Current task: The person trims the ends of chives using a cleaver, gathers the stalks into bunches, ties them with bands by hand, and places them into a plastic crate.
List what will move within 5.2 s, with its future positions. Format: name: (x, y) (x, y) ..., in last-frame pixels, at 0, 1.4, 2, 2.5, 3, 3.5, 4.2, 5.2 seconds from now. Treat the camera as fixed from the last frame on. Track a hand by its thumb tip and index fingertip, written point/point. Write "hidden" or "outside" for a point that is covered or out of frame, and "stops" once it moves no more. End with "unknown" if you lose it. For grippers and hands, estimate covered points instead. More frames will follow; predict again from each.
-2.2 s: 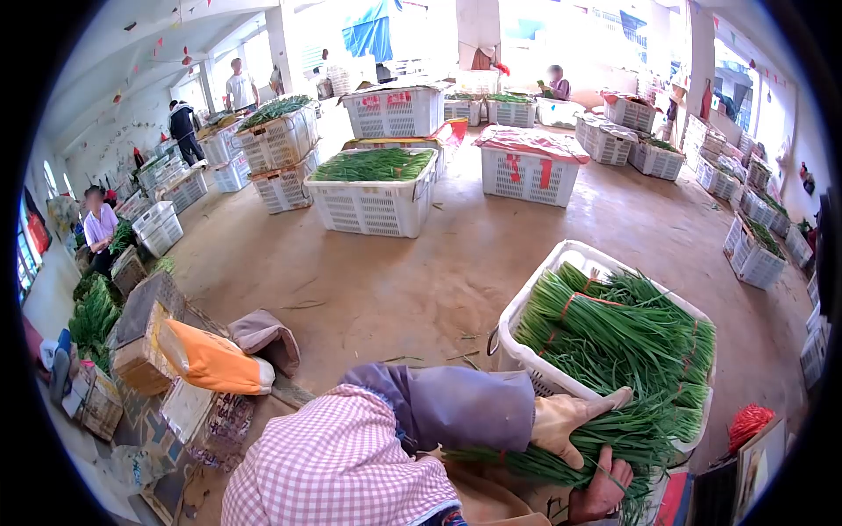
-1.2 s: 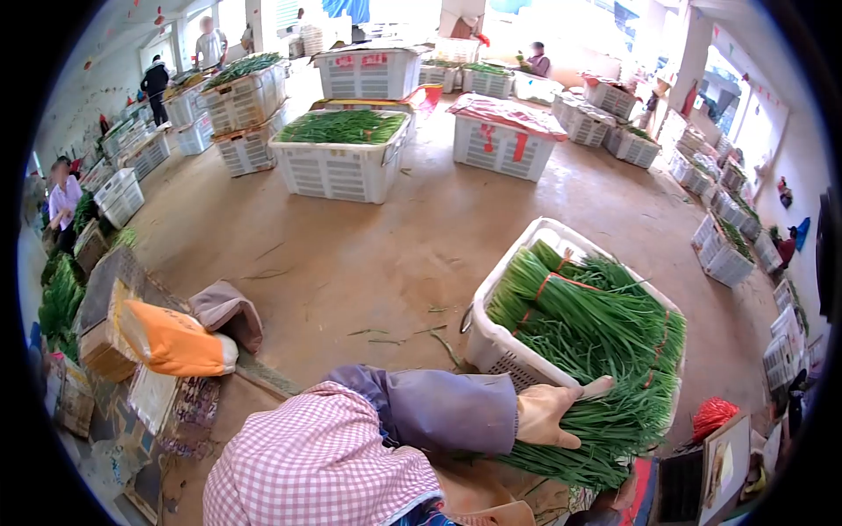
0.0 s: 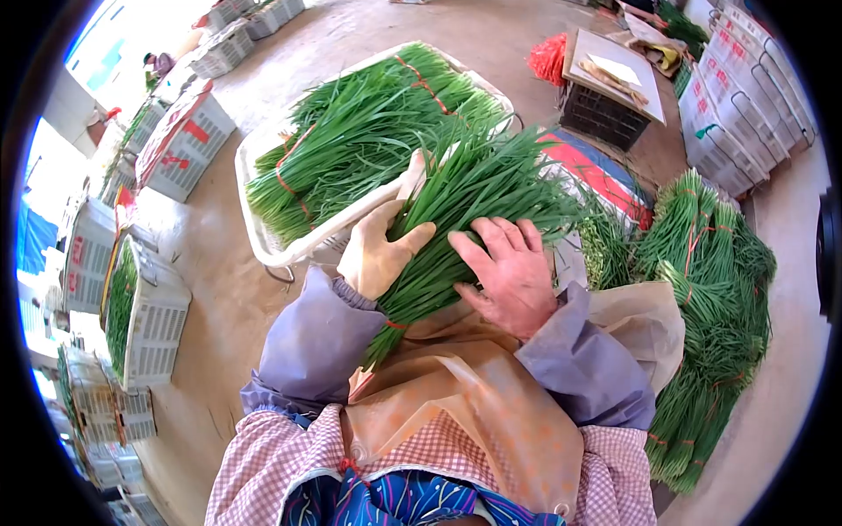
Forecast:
chive bunch tied with a red band: (454, 230) (459, 230) (468, 223) (468, 223) (469, 229) (461, 232) (474, 243) (465, 237)
left hand: (427, 227)/(419, 207) (392, 297)/(392, 233) (398, 267)/(403, 192) (406, 273)/(411, 197) (411, 280)/(429, 213) (409, 283)/(427, 218) (414, 288)/(431, 223) (415, 290)/(432, 228)
right hand: (477, 277)/(471, 236) (471, 260)/(470, 240) (643, 217)/(637, 219) (522, 248)/(520, 259) (597, 231)/(599, 222) (495, 230)/(491, 220) (585, 249)/(585, 251) (484, 260)/(495, 256)

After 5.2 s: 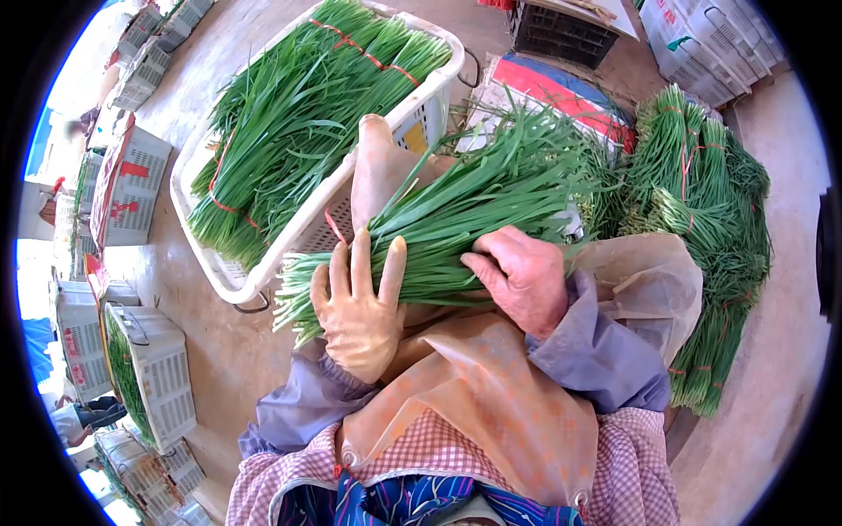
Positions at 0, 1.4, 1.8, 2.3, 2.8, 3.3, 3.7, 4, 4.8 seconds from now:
chive bunch tied with a red band: (437, 237) (440, 250) (440, 254) (433, 253) (428, 258) (452, 244) (457, 239) (455, 239) (448, 229)
left hand: (393, 307)/(393, 238) (419, 308)/(443, 262) (419, 303)/(449, 267) (419, 301)/(450, 265) (425, 304)/(451, 261) (421, 320)/(439, 244) (416, 317)/(436, 238) (416, 315)/(434, 236) (400, 322)/(399, 230)
right hand: (468, 263)/(481, 255) (503, 222)/(492, 213) (528, 150)/(518, 139) (501, 154)/(494, 149) (442, 194)/(436, 189) (553, 227)/(555, 218) (521, 230)/(525, 214) (498, 225)/(501, 220) (494, 267)/(488, 227)

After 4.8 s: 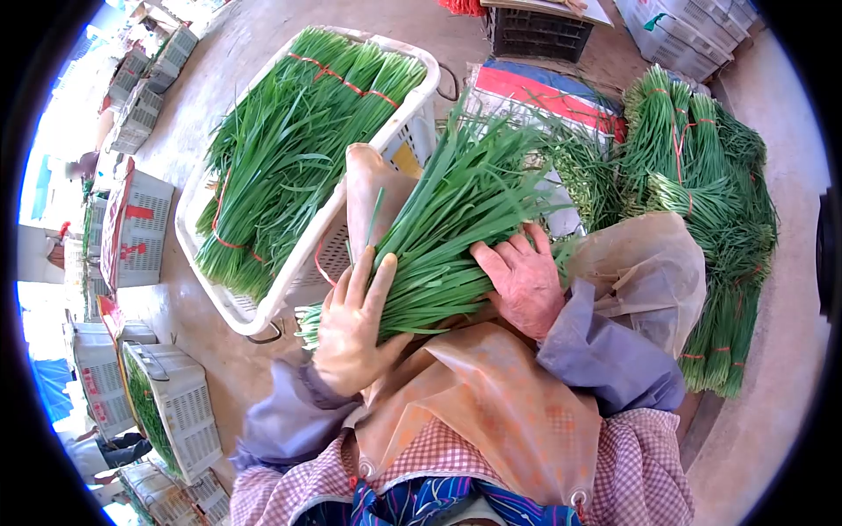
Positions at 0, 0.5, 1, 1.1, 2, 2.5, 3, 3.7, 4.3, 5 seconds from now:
chive bunch tied with a red band: (434, 247) (437, 247) (431, 244) (430, 243) (419, 246) (417, 242) (432, 241) (423, 239) (435, 239) (436, 255)
left hand: (399, 340)/(387, 253) (426, 247)/(388, 155) (391, 228)/(383, 182) (392, 225)/(388, 195) (387, 227)/(384, 211) (392, 229)/(388, 213) (391, 229)/(389, 211) (392, 229)/(391, 213) (408, 236)/(402, 217) (417, 238)/(412, 220)
right hand: (485, 278)/(473, 240) (491, 262)/(469, 231) (534, 261)/(523, 229) (552, 244)/(544, 208) (445, 212)/(439, 196) (439, 200)/(453, 199) (522, 142)/(518, 136) (460, 191)/(452, 182) (507, 151)/(504, 145) (432, 134)/(445, 149)

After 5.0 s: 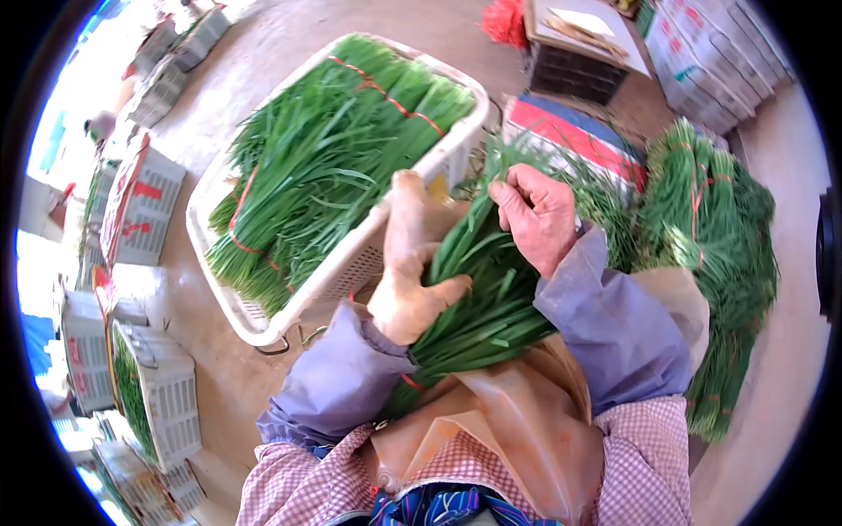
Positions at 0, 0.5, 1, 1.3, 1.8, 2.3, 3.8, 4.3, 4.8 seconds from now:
chive bunch tied with a red band: (484, 302) (484, 281) (456, 300) (453, 298) (469, 300) (450, 300) (446, 305) (460, 290) (442, 293)
left hand: (466, 283)/(458, 261) (479, 305)/(457, 230) (435, 287)/(408, 227) (423, 279)/(395, 220) (433, 299)/(448, 294) (428, 294)/(416, 269) (445, 294)/(401, 224) (446, 298)/(405, 225) (425, 284)/(398, 241)
right hand: (498, 183)/(508, 200) (530, 330)/(544, 289) (475, 381)/(479, 328) (472, 360)/(493, 279) (619, 257)/(631, 235) (460, 357)/(473, 326) (445, 275)/(446, 272) (532, 219)/(534, 216) (465, 351)/(475, 318)

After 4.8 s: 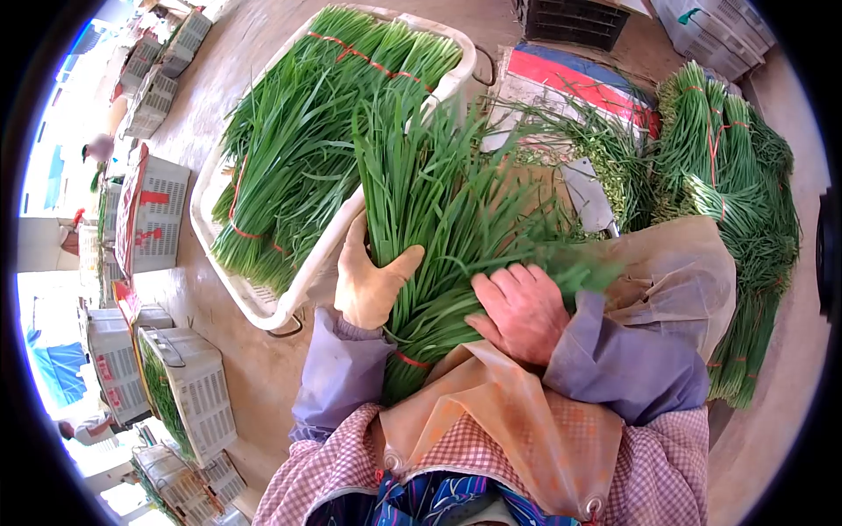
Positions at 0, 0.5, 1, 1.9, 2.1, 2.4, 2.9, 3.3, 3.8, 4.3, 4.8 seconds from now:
chive bunch tied with a red band: (441, 256) (439, 254) (436, 256) (467, 250) (454, 244) (456, 242) (454, 249) (454, 249) (449, 250) (481, 239) (492, 253)
left hand: (417, 249)/(387, 206) (407, 248)/(392, 221) (399, 252)/(396, 226) (405, 335)/(378, 263) (416, 344)/(373, 248) (384, 347)/(366, 261) (212, 366)/(188, 353) (177, 441)/(175, 441) (392, 272)/(391, 234) (445, 230)/(398, 152) (420, 225)/(368, 163)
right hand: (468, 319)/(476, 281) (479, 315)/(476, 268) (480, 319)/(474, 252) (396, 324)/(367, 267) (386, 329)/(357, 273) (379, 323)/(356, 266) (373, 314)/(356, 254) (361, 307)/(351, 245) (373, 270)/(381, 205) (510, 164)/(534, 123) (615, 179)/(615, 134)

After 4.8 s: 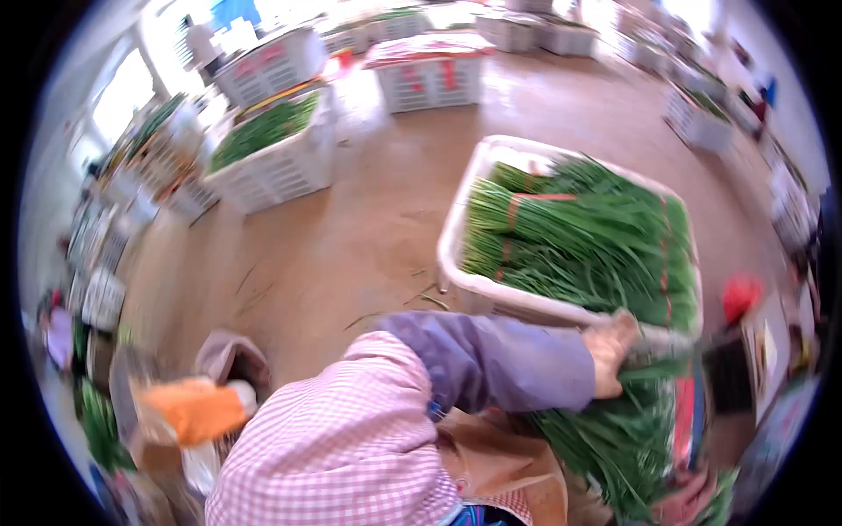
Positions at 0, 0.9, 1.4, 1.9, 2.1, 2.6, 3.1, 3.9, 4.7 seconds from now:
chive bunch tied with a red band: (599, 431) (594, 410) (593, 410) (597, 409) (594, 405) (594, 403) (599, 410) (588, 404) (592, 414)
left hand: (615, 383)/(639, 332) (616, 377)/(626, 357) (616, 391)/(624, 372) (592, 423)/(634, 372) (592, 402)/(617, 366) (595, 395)/(610, 376) (592, 397)/(609, 378) (591, 401)/(608, 381) (595, 403)/(613, 381)
right hand: (686, 463)/(699, 450) (678, 501)/(687, 489) (556, 445)/(597, 425) (566, 435)/(604, 419) (568, 436)/(606, 420) (571, 438)/(602, 424) (656, 456)/(675, 447) (642, 420)/(640, 420) (618, 455)/(624, 446)

